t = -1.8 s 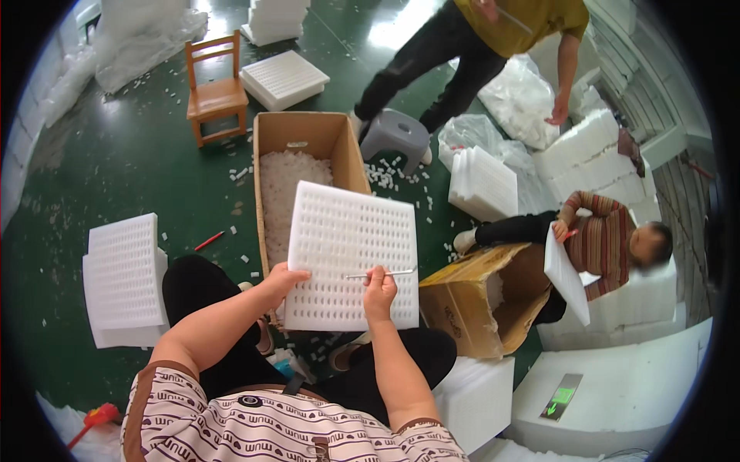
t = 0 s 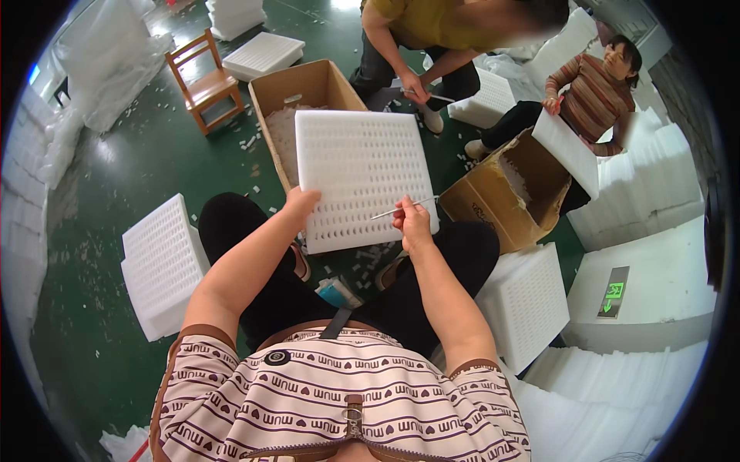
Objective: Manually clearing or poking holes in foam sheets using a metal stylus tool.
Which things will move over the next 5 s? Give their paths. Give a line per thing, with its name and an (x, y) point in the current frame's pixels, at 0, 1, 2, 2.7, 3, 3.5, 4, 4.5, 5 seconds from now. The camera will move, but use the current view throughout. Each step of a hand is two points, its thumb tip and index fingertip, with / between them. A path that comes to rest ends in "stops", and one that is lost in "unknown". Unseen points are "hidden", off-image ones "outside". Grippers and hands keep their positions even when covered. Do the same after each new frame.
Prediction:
white perforated foam sheet: (364, 179) (357, 164) (387, 162) (364, 170) (397, 188) (385, 184) (426, 184) (424, 176) (383, 169)
white perforated foam sheet: (162, 252) (162, 252) (162, 252) (162, 252) (162, 252) (154, 126) (328, 64) (321, 87) (347, 49)
thin L-shaped metal hex key: (405, 208) (447, 174) (526, 269) (498, 202) (480, 168) (469, 168) (514, 180) (512, 174) (491, 177)
left hand: (317, 191)/(320, 186) (311, 178)/(312, 180) (340, 157)/(341, 164) (244, 183)/(238, 173) (216, 254)/(185, 254) (171, 206)/(154, 173) (291, 128)/(309, 105) (331, 136)/(324, 144) (342, 145)/(346, 153)
right hand: (409, 196)/(399, 206) (450, 163)/(437, 172) (517, 262)/(526, 268) (466, 166)/(461, 169) (470, 185)/(464, 187) (467, 179)/(460, 182) (507, 194)/(495, 191) (503, 189)/(492, 187) (478, 186)/(476, 188)

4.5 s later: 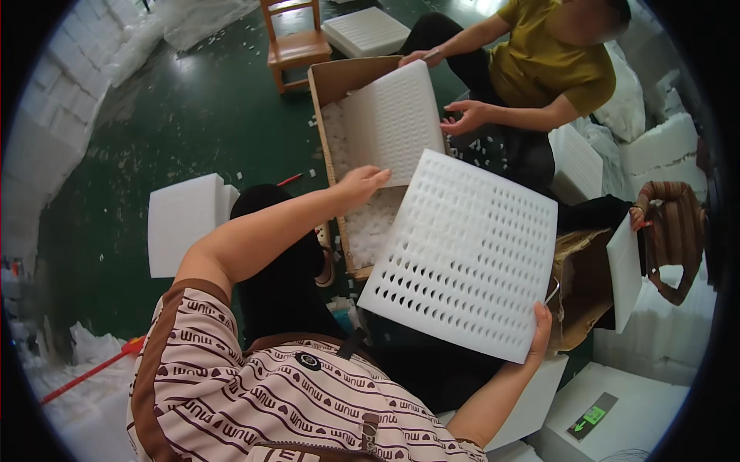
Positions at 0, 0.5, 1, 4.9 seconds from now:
white perforated foam sheet: (466, 254) (425, 238) (431, 232) (420, 237)
white perforated foam sheet: (391, 125) (430, 100) stops
thin L-shaped metal hex key: (552, 295) (531, 282) (523, 248) (493, 259)
left hand: (387, 176)/(380, 177) (393, 197)/(396, 201) (391, 202)/(397, 203) (384, 206)/(387, 206)
right hand: (534, 307)/(526, 296) (514, 286)/(512, 285) (506, 256)/(508, 255) (481, 267)/(480, 266)

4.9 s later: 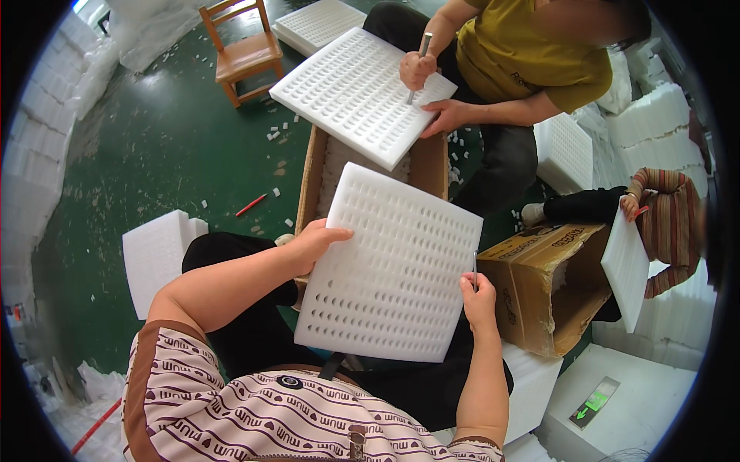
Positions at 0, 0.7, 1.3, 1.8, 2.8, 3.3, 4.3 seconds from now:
thin L-shaped metal hex key: (475, 273) (475, 270) (499, 263) (436, 293) (424, 291) (420, 292) (367, 290)
thick metal rod with a head: (420, 66) (420, 66) (420, 66) (420, 66) (420, 66) (420, 66) (469, 244)
left hand: (347, 238)/(352, 232) (348, 238)/(352, 232) (350, 237)/(353, 232) (354, 247)/(354, 239) (358, 249)/(355, 239) stops
right hand: (463, 283)/(462, 280) (463, 283)/(463, 280) (494, 267)/(482, 271) (442, 278)/(430, 283) (420, 280)/(414, 285) (427, 279)/(418, 289) (433, 239)/(428, 237)

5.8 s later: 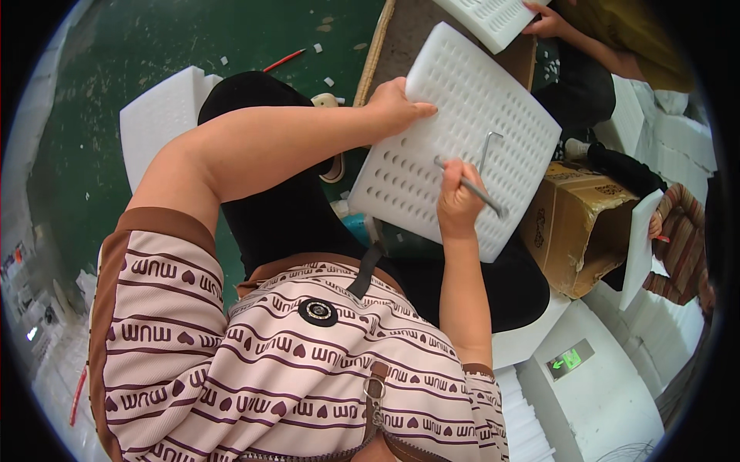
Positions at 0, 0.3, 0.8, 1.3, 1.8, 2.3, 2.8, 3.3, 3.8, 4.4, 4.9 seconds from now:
thick metal rod with a head: (471, 186) (459, 180) (460, 184) (464, 184) (489, 201) (432, 179) (433, 175) (424, 171) (425, 167) (501, 213) (485, 176)
right hand: (451, 162)/(445, 166) (440, 159)/(436, 164) (444, 158)/(438, 163) (441, 158)/(433, 163) (463, 180)/(451, 179) (419, 179)/(415, 161) (425, 175)/(422, 158) (416, 170)/(414, 151) (416, 165)/(411, 147) (492, 196)/(484, 201) (468, 152)/(465, 163)

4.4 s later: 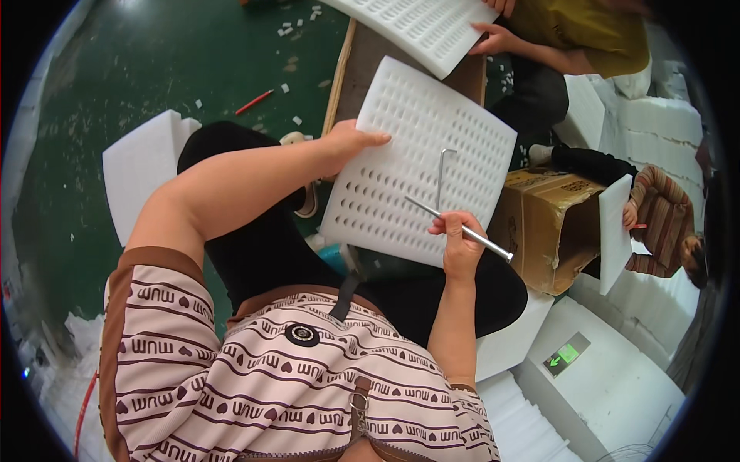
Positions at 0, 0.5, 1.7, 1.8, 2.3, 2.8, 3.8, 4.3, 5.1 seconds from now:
thick metal rod with a head: (460, 228) (442, 196) (444, 195) (442, 194) (450, 195) (427, 182) (454, 203) (426, 192) (428, 202)
left hand: (384, 143)/(383, 138) (386, 147)/(381, 138) (387, 146)/(381, 137) (387, 146)/(381, 137) (386, 147)/(382, 139) (388, 147)/(384, 139) (372, 117)/(378, 140) (370, 112)/(377, 138) (389, 115)/(390, 142)
right hand: (449, 213)/(442, 219) (423, 176)/(422, 187) (428, 174)/(422, 185) (426, 173)/(421, 185) (421, 168)/(416, 180) (410, 164)/(406, 178) (453, 179)/(435, 194) (406, 164)/(400, 182) (411, 165)/(406, 183)

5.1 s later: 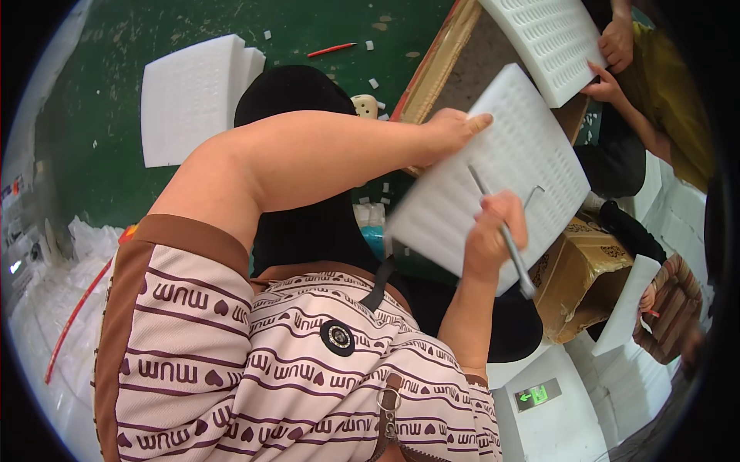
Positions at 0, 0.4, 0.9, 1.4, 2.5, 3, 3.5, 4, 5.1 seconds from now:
thick metal rod with a head: (502, 229) (529, 219) (505, 175) (531, 183) (533, 198) (516, 179) (516, 172) (533, 194) (519, 186)
left hand: (485, 117)/(473, 142) (455, 150)/(435, 137) (458, 161)/(449, 138) (450, 170)/(454, 130) (463, 152)/(466, 126) (457, 150)/(469, 122) (458, 152)/(470, 124) (458, 151)/(469, 126) (470, 156)/(474, 140)
right hand: (500, 185)/(486, 198) (526, 184)/(505, 191) (491, 141)/(479, 154) (508, 147)/(491, 161) (534, 162)/(510, 169) (510, 143)/(492, 155) (498, 135)/(482, 145) (524, 153)/(501, 160) (502, 147)/(493, 163)

